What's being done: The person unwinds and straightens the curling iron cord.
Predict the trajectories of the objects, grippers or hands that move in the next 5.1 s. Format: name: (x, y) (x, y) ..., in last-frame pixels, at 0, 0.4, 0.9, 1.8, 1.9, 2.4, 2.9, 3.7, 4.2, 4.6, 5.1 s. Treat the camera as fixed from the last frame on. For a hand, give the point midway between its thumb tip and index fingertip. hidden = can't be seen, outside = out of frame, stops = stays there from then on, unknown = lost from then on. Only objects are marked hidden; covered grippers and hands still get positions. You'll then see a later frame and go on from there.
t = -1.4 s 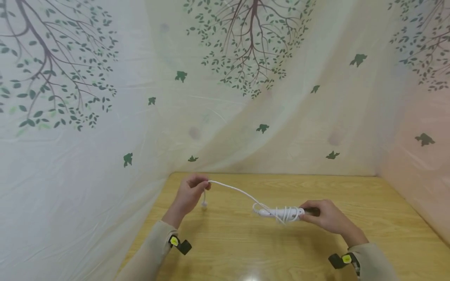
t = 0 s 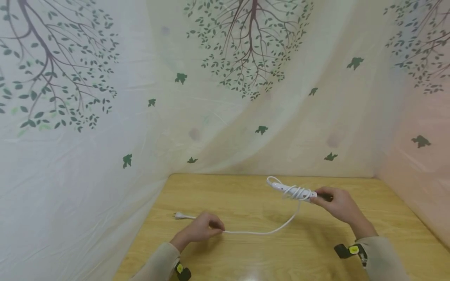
left hand: (224, 231) (221, 226) (218, 220) (213, 218) (213, 218) (215, 216) (230, 207) (263, 206) (281, 206) stops

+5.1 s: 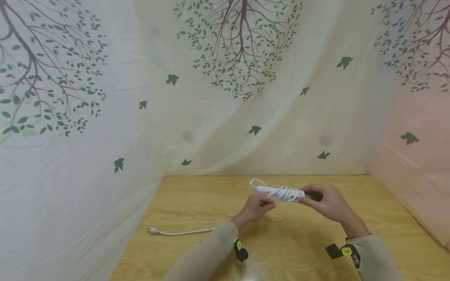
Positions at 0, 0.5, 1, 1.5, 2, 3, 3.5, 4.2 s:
white curling iron with cord: (292, 194) (292, 199) (281, 209) (275, 214) (281, 206) (291, 187) (290, 187) (288, 197)
left hand: (275, 206) (263, 194) (250, 181) (238, 174) (225, 184) (240, 240) (238, 228) (234, 210)
right hand: (298, 196) (299, 201) (287, 209) (281, 215) (289, 207) (300, 190) (300, 191) (296, 198)

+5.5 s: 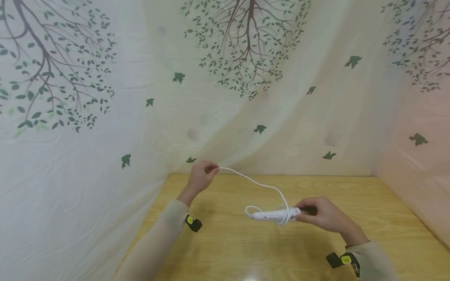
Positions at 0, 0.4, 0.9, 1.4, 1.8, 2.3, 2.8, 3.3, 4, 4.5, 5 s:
white curling iron with cord: (287, 215) (291, 210) (296, 200) (298, 192) (298, 190) (296, 191) (295, 191) (293, 191) stops
left hand: (219, 169) (216, 171) (220, 203) (232, 235) (232, 239) (231, 233) (233, 228) (240, 215) (260, 198) (266, 191) (270, 194)
right hand: (295, 214) (299, 210) (304, 202) (307, 196) (308, 193) (306, 194) (304, 194) (302, 193) stops

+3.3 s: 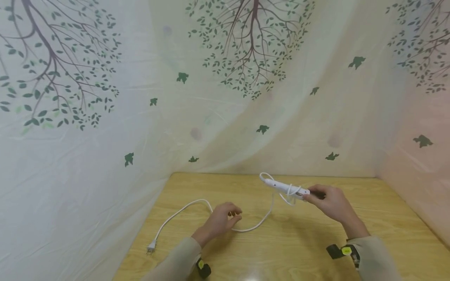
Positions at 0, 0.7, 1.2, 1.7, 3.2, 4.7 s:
white curling iron with cord: (296, 191) (294, 190) (294, 192) (293, 193) (297, 192) (295, 211)
left hand: (242, 215) (262, 198) (268, 192) (273, 195) (259, 195) (233, 173)
right hand: (305, 194) (303, 193) (302, 195) (302, 195) (306, 195) (304, 212)

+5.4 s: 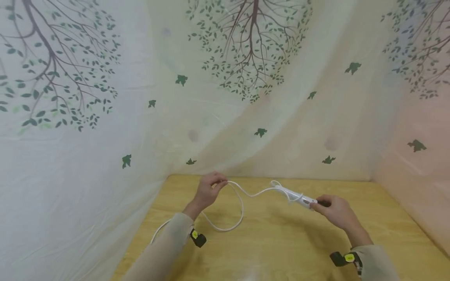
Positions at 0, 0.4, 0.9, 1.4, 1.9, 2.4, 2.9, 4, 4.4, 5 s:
white curling iron with cord: (302, 200) (308, 192) (312, 185) (313, 188) (307, 208) (308, 226) (312, 230) (336, 196) (342, 195) (347, 201)
left hand: (228, 182) (228, 192) (227, 190) (228, 188) (224, 184) (218, 178) (215, 176) (222, 193) (231, 203) (241, 210)
right hand: (312, 205) (318, 197) (321, 191) (323, 193) (319, 207) (319, 223) (324, 230) (346, 201) (352, 201) (357, 207)

